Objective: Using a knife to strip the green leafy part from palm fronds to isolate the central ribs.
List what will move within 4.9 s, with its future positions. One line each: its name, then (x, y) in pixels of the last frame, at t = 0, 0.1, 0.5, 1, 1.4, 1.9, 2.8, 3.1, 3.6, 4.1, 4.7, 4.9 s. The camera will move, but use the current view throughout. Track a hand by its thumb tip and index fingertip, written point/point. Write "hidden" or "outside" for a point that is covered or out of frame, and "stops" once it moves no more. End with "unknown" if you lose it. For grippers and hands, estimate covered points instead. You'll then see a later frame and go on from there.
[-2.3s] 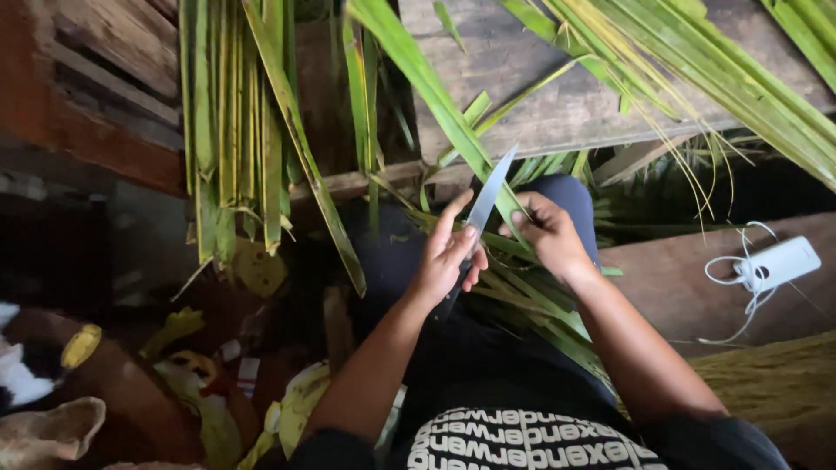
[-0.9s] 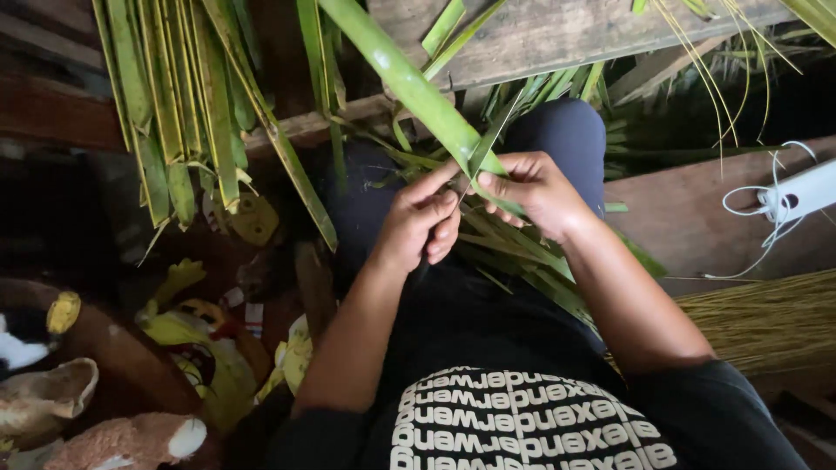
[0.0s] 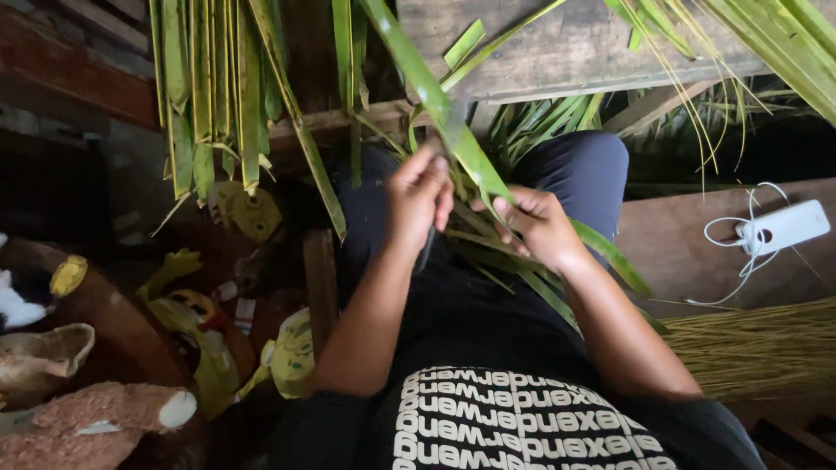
black-handled knife: (436, 176) (419, 149) (451, 155) (471, 169) (440, 165) (475, 179) (452, 163) (451, 155) (474, 165) (458, 155) stops
green palm leaflet with central rib: (426, 91) (408, 97) (407, 83) (447, 94) (424, 111) (439, 106) (432, 105) (437, 113) (464, 131) (475, 145) (488, 162) (495, 168)
left hand: (439, 164)/(439, 137) (413, 148)/(409, 121) (450, 170)/(439, 141) (471, 181)/(461, 145) (439, 167)/(423, 136) (473, 189)/(466, 155) (448, 160)/(441, 133) (450, 160)/(439, 134) (475, 168)/(462, 141) (456, 157)/(441, 132) (454, 160)/(439, 140) (458, 161)/(444, 141)
right hand: (498, 203)/(493, 224) (503, 213)/(491, 226) (491, 185)/(477, 176) (495, 184)/(492, 189) (505, 208)/(500, 211) (501, 203)/(500, 200) (504, 203)/(496, 194) (509, 202)/(500, 191) (499, 174)/(483, 164) (521, 175)/(498, 164) (531, 193)/(520, 185) (542, 206)/(531, 199)

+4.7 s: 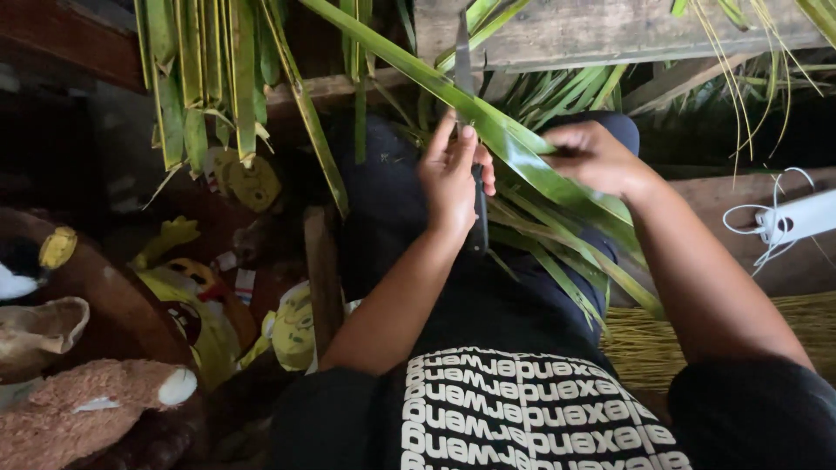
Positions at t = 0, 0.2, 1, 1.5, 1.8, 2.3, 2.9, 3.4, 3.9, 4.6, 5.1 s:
black-handled knife: (468, 128) (471, 128) (480, 135) (485, 142) (483, 140) (467, 130) (481, 135) (487, 135) (463, 141) (437, 135) (439, 132)
green palm leaflet with central rib: (503, 134) (509, 141) (524, 151) (535, 163) (540, 162) (528, 152) (538, 142) (555, 138) (578, 138) (532, 174) (551, 200)
left hand: (467, 132)/(450, 110) (470, 133)/(455, 110) (481, 138)/(467, 116) (484, 150)/(470, 126) (484, 148)/(470, 124) (466, 138)/(450, 112) (483, 152)/(473, 106) (482, 159)/(473, 117) (460, 157)/(452, 120) (431, 161)/(431, 118) (429, 158)/(428, 115)
right hand: (547, 168)/(535, 160) (558, 183)/(546, 176) (570, 186)/(556, 179) (542, 168)/(536, 168) (534, 160)/(522, 151) (500, 135)/(485, 125) (497, 123)/(486, 126) (497, 134)/(495, 143) (507, 113)/(508, 127) (578, 117)/(714, 87) (457, 211)/(468, 187)

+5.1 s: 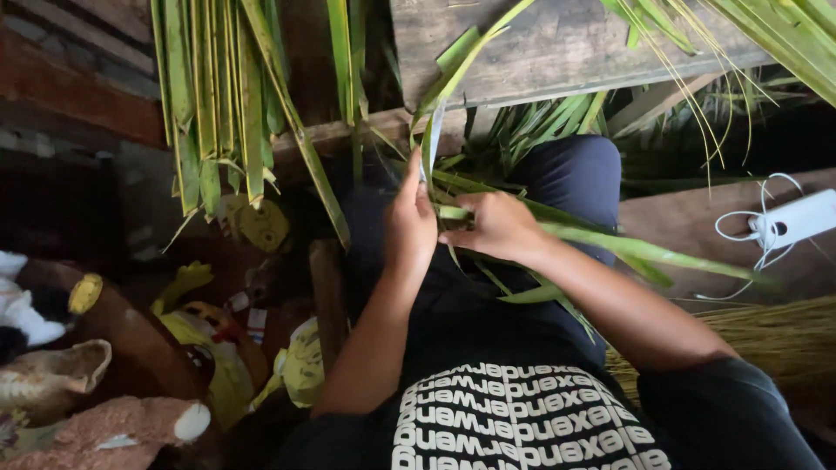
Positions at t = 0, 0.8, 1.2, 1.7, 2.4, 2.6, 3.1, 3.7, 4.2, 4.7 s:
black-handled knife: (428, 170) (459, 196) (465, 191) (486, 198) (498, 222) (497, 224) (489, 213) (481, 198) stops
green palm leaflet with central rib: (536, 227) (564, 219) (518, 197) (447, 174) (431, 147) (437, 142) (435, 144) (444, 161) (462, 154) (475, 165)
left hand: (420, 193)/(417, 155) (455, 208)/(450, 166) (463, 192)/(452, 146) (482, 210)/(489, 191) (497, 229)/(498, 181) (497, 231)/(496, 183) (491, 217)/(485, 174) (481, 205)/(475, 170) stops
right hand: (449, 240)/(459, 218) (458, 201)/(456, 194) (508, 212)/(508, 221) (509, 204)/(509, 218) (525, 201)/(517, 207) (522, 200)/(512, 198) (512, 191)/(513, 195) (507, 194)/(500, 174) stops

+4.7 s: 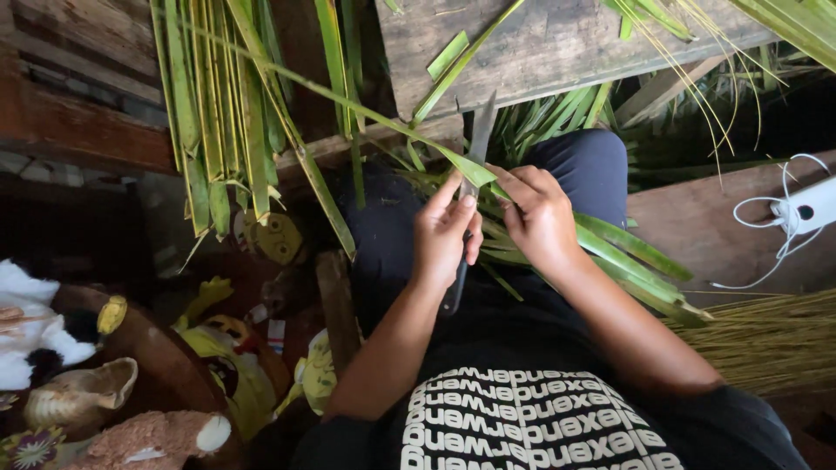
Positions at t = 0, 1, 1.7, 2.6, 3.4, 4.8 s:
black-handled knife: (469, 193) (461, 183) (448, 174) (406, 173) (384, 164) (442, 203)
green palm leaflet with central rib: (464, 166) (466, 171) (471, 172) (448, 166) (429, 161) (476, 129)
left hand: (472, 199)/(460, 167) (463, 190)/(447, 161) (449, 179)/(434, 155) (403, 175)/(388, 155) (380, 165)/(363, 145) (441, 205)/(406, 166)
right hand: (501, 196)/(492, 174) (489, 183)/(471, 181) (490, 181)/(477, 174) (446, 177)/(435, 172) (440, 165)/(427, 164) (477, 137)/(469, 132)

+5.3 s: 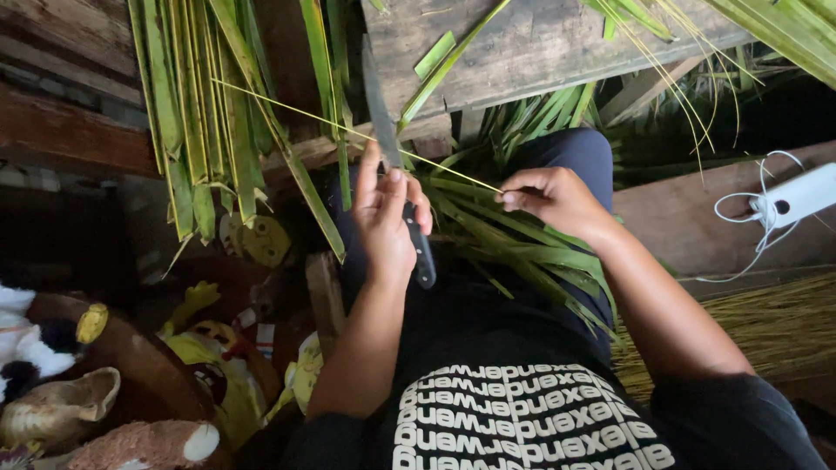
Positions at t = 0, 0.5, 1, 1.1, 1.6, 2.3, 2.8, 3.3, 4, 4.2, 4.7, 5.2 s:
black-handled knife: (393, 163) (446, 185) (466, 202) (479, 204) (469, 201) (487, 233) (478, 216) (480, 209) (463, 213) (467, 214) (446, 198) (443, 194)
green palm leaflet with central rib: (483, 184) (467, 185) (471, 182) (454, 170) (433, 166) (415, 169) (425, 176) (421, 167) (418, 160) (418, 162) (418, 171) (429, 179)
left hand: (394, 175)/(369, 138) (448, 192)/(449, 162) (468, 208)/(455, 162) (477, 216)/(481, 185) (467, 212)/(460, 165) (485, 242)/(486, 197) (478, 216)/(479, 187) (480, 217)/(477, 187) (466, 213)/(473, 190) (469, 213)/(477, 202) (449, 201)/(439, 167) (445, 196)/(437, 165)
right hand: (508, 200)/(501, 199) (497, 241)/(490, 196) (530, 205)/(519, 199) (514, 207)/(512, 216) (510, 212)/(516, 230) (519, 211)/(506, 208) (507, 209)/(498, 196) (506, 216)/(493, 201) (508, 217)/(500, 205) (504, 215)/(494, 208) (499, 228)/(492, 206) (502, 228)/(483, 203)

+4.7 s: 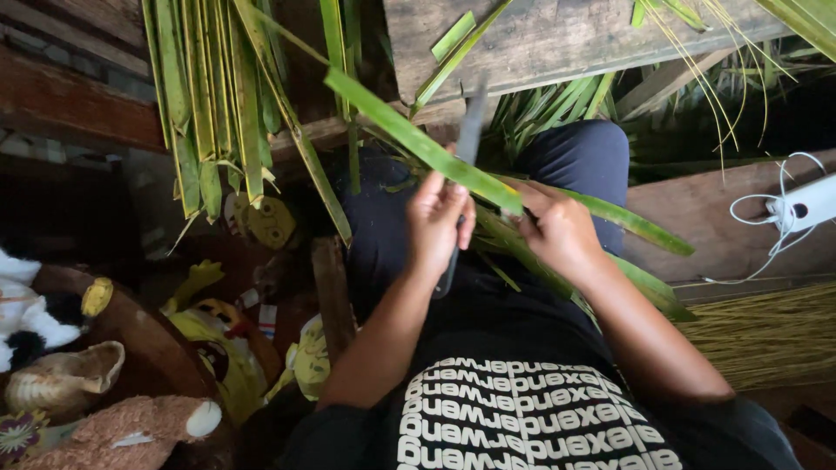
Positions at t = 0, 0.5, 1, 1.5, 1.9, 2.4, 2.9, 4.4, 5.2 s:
black-handled knife: (458, 183) (457, 178) (441, 170) (430, 169) (400, 154) (399, 155) (399, 157) (486, 193) (494, 209)
green palm leaflet with central rib: (431, 153) (442, 162) (443, 173) (438, 172) (424, 163) (419, 159) (418, 159) (445, 128) (429, 132)
left hand: (462, 186)/(454, 150) (458, 181)/(452, 147) (442, 175)/(450, 170) (430, 171)/(437, 162) (398, 158)/(391, 133) (396, 161)/(381, 135) (398, 162)/(358, 131) (481, 201)/(464, 149) (493, 213)/(491, 159)
right hand: (512, 217)/(506, 194) (516, 217)/(497, 190) (502, 219)/(494, 193) (511, 213)/(499, 210) (521, 216)/(518, 212) (544, 211)/(523, 199) (528, 209)/(508, 203) (498, 180)/(494, 172) (516, 195)/(509, 185)

